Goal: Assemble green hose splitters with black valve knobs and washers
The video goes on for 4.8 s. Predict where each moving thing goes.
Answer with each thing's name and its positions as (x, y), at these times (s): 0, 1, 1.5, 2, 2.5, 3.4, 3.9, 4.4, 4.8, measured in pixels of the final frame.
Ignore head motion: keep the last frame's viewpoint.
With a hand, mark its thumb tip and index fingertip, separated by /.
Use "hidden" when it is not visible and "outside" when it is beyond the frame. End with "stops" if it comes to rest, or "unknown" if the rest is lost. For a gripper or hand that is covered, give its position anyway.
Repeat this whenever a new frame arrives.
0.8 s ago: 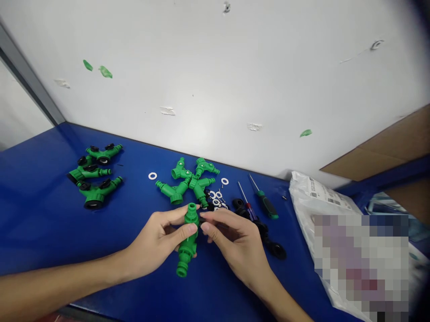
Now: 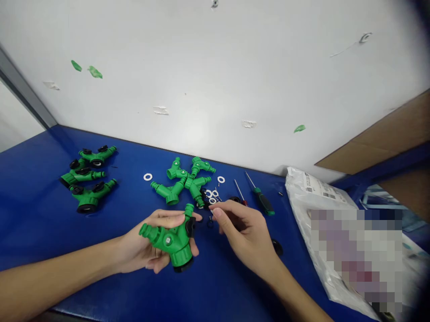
green Y hose splitter: (175, 241) (185, 246) (184, 241) (185, 241) (189, 248) (189, 248) (190, 247) (191, 253) (183, 243)
black valve knob: (191, 226) (201, 239) (200, 234) (202, 234) hidden hidden (205, 237) (206, 250) (203, 245)
black valve knob: hidden hidden (238, 221) (218, 233) (195, 240) (193, 246) (185, 236) (183, 246) (186, 245)
left hand: (187, 213)/(204, 217) (186, 217)/(209, 222) (185, 213)/(205, 215) (188, 212)/(202, 215) (190, 221)/(205, 222) (193, 226)/(205, 225) (183, 212)/(210, 226) (187, 231)/(209, 233) (203, 249)/(199, 228)
right hand: (213, 208)/(207, 213) (247, 208)/(246, 211) (235, 221)/(229, 221) (218, 236)/(219, 232) (201, 248)/(194, 245) (200, 252)/(194, 267) (236, 224)/(228, 222) (221, 235)/(212, 227) (205, 250)/(194, 238)

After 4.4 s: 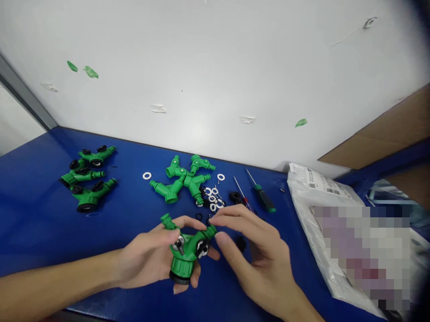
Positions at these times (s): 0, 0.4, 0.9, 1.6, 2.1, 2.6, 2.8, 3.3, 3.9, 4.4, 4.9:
green Y hose splitter: (187, 250) (180, 240) (185, 244) (187, 236) (190, 261) (191, 255) (189, 252) (190, 252) (188, 248) (175, 245) (178, 238)
black valve knob: (202, 248) (201, 242) hidden hidden hidden hidden hidden hidden hidden (194, 242) (195, 233)
black valve knob: (179, 243) (183, 243) (193, 240) (207, 228) (200, 250) (199, 244) (198, 242) (199, 242) (197, 238) (176, 222) (174, 222)
left hand: (183, 228)/(206, 230) (200, 247)/(197, 226) (198, 245)/(202, 231) (197, 234)/(202, 226) (199, 250)/(212, 250) (202, 252)/(213, 246) (201, 252)/(211, 241) (198, 253)/(209, 244) (198, 248)/(205, 227) (187, 218)/(182, 227) (186, 221)/(182, 227)
right hand: (218, 232)/(208, 224) (202, 247)/(190, 235) (198, 240)/(191, 243) (214, 227)/(212, 234) (212, 259)/(199, 253) (209, 257)/(196, 249) (206, 251)/(194, 242) (204, 249)/(195, 233) (200, 242)/(194, 250) (231, 209)/(221, 213) (236, 208)/(232, 213)

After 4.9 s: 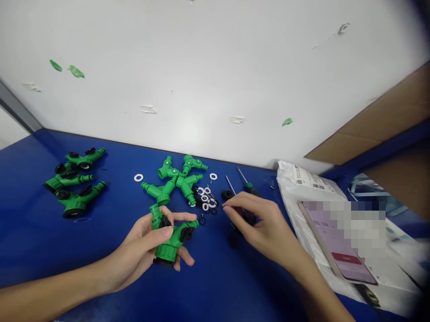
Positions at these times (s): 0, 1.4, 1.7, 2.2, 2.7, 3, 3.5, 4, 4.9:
green Y hose splitter: (169, 240) (169, 235) (170, 235) (171, 237) (177, 250) (178, 252) (177, 250) (177, 250) (176, 246)
black valve knob: (165, 224) (167, 222) (168, 223) (171, 225) (181, 241) (184, 244) (184, 241) stops
small metal screw: hidden hidden hidden (205, 218) (186, 238) stops
left hand: (177, 222)/(173, 228) (173, 210)/(175, 222) (175, 211)/(174, 224) (178, 213)/(178, 227) (180, 225)/(190, 230) (181, 228)/(195, 231) (181, 225)/(195, 227) (184, 230)/(192, 238) (183, 227)/(193, 233)
right hand: (227, 206)/(223, 212) (216, 218)/(213, 216) (216, 213)/(215, 219) (207, 219)/(207, 226) (193, 240)/(185, 251) (193, 240)/(187, 258) (187, 248)/(182, 241) (193, 242)/(187, 253) (191, 245)/(182, 245)

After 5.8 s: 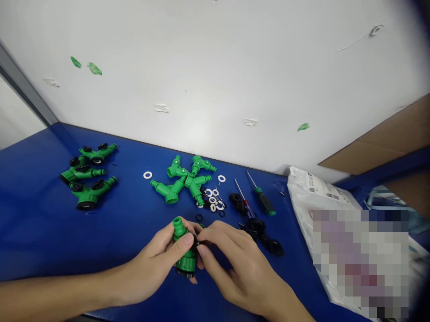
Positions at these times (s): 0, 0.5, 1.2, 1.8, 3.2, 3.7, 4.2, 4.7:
green Y hose splitter: (186, 250) (185, 243) (184, 240) (184, 239) (178, 221) (179, 232) (182, 238) (182, 243)
black valve knob: hidden (201, 238) (200, 235) (200, 234) (192, 217) (195, 228) (198, 233) (199, 237)
black valve knob: (193, 241) (189, 235) (188, 231) (187, 230) (177, 211) (179, 221) (184, 229) (186, 235)
small metal screw: (198, 242) (192, 233) (191, 230) (191, 231) (180, 210) (182, 221) (186, 229) (189, 235)
small metal screw: hidden hidden hidden hidden hidden (208, 228) (203, 231) (203, 238)
left hand: (194, 231)/(205, 237) (189, 221)/(198, 229) (187, 217)/(195, 226) (187, 217)/(197, 225) (178, 200)/(189, 209) (181, 207)/(197, 218) (183, 215)/(198, 225) (185, 221)/(195, 231)
right hand: (199, 246)/(195, 251) (232, 216)/(232, 222) (250, 221)/(246, 222) (240, 219)/(238, 225) (203, 262)/(203, 272) (214, 230)/(205, 233) (210, 236)/(198, 236) (208, 240)/(201, 243)

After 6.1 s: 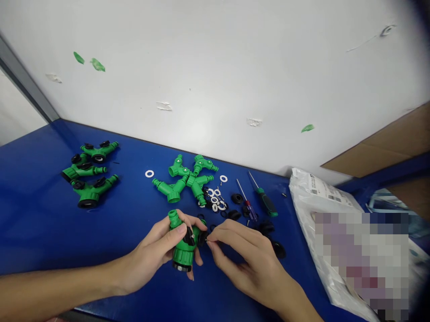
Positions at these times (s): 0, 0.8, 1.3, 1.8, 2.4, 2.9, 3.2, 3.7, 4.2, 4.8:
right hand: (215, 243)/(206, 247) (212, 240)/(202, 244) (210, 236)/(207, 247) (213, 240)/(204, 237) (207, 239)/(205, 246) (212, 240)/(205, 243) (213, 243)/(204, 245) (210, 241)/(205, 246) stops

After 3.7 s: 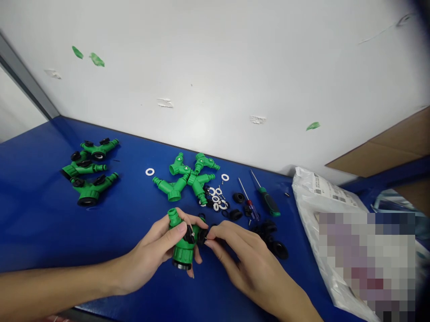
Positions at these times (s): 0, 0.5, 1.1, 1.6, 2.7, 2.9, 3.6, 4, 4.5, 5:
green Y hose splitter: (183, 244) (184, 245) (184, 246) (183, 245) (184, 239) (181, 231) (181, 229) (181, 232) (181, 234) (179, 227)
black valve knob: (202, 237) (203, 239) (203, 239) (202, 238) (202, 233) (197, 225) (196, 227) hidden hidden hidden
black valve knob: (189, 235) (188, 236) (189, 237) (189, 236) (187, 229) (185, 222) (187, 223) (190, 228) (191, 229) (187, 222)
small metal screw: (192, 234) (192, 236) (193, 236) (192, 235) (190, 229) (188, 222) (190, 222) (193, 228) (193, 232) (190, 222)
small metal screw: (206, 239) hidden hidden hidden (207, 235) (202, 226) hidden hidden hidden hidden
red and purple handled screwdriver: (249, 204) (249, 204) (249, 204) (249, 204) (267, 190) (259, 220) (249, 227) (250, 232) (251, 238) (244, 229)
left hand: (187, 219)/(203, 227) (186, 221)/(200, 229) (187, 221)/(202, 231) (188, 220)/(202, 228) (189, 214)/(197, 226) (187, 208)/(197, 216) (188, 209)/(196, 216) (188, 216)/(192, 224) (189, 217)/(192, 226) (184, 211)/(189, 218)
right hand: (211, 241)/(206, 246) (211, 240)/(207, 247) (211, 241)/(205, 248) (211, 241)/(205, 245) (267, 195)/(263, 195) (267, 217)/(265, 212) (257, 229)/(251, 223) (256, 232)/(251, 227) (249, 235)/(247, 234) (245, 235)/(241, 219)

